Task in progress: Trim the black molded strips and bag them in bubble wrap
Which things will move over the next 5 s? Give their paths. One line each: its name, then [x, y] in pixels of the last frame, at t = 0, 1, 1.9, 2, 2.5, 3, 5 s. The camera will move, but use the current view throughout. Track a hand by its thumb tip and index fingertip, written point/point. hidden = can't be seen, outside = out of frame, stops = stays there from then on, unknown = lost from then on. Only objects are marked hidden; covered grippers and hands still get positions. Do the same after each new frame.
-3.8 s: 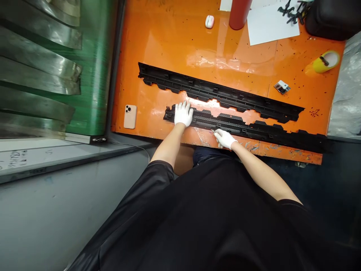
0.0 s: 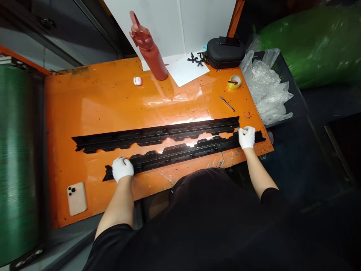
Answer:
long black molded strip: hidden [185, 153] [191, 152] [188, 152] [189, 156] [186, 155] [250, 165]
long black molded strip: [161, 133] [161, 133] [164, 136] [167, 138] [182, 152] [183, 156] [260, 161]
small black and white stamp: [243, 131] [238, 135] [219, 112] stops
right hand: [240, 130]/[242, 130] [238, 137]/[240, 135] [199, 124]/[197, 123] [203, 128]/[199, 127] [219, 147]/[208, 143] [217, 153]/[210, 150] unknown

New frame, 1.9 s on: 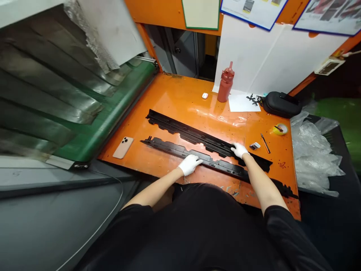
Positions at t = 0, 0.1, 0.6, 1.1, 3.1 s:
long black molded strip: [214, 165] [213, 164] [211, 168] [210, 165] [268, 216]
long black molded strip: [205, 140] [207, 143] [213, 159] [212, 162] [255, 197]
left hand: [199, 164]/[202, 163] [199, 161]/[199, 161] [194, 149]/[191, 153] [197, 147]/[195, 147] [263, 241]/[278, 250]
right hand: [233, 147]/[231, 145] [235, 152]/[231, 150] [241, 176]/[232, 167] [238, 181]/[231, 174] unknown

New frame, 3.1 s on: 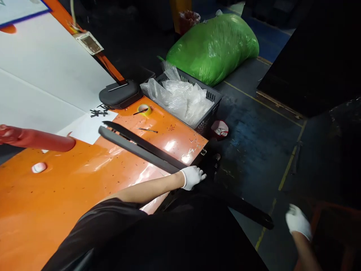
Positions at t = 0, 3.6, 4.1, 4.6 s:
long black molded strip: [183, 170] hidden hidden [262, 152]
long black molded strip: [182, 164] hidden hidden [257, 152]
bubble wrap sleeve: hidden [147, 122] [146, 125] [151, 128]
left hand: [194, 186]/[206, 175] [197, 149]/[193, 150] [196, 142]/[199, 139] [211, 149]/[206, 144]

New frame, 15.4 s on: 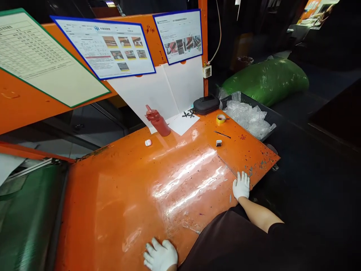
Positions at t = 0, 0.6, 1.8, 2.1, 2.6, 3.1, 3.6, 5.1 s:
right hand: [237, 180]/[239, 173] [237, 180]/[239, 172] [232, 179]/[231, 170] stops

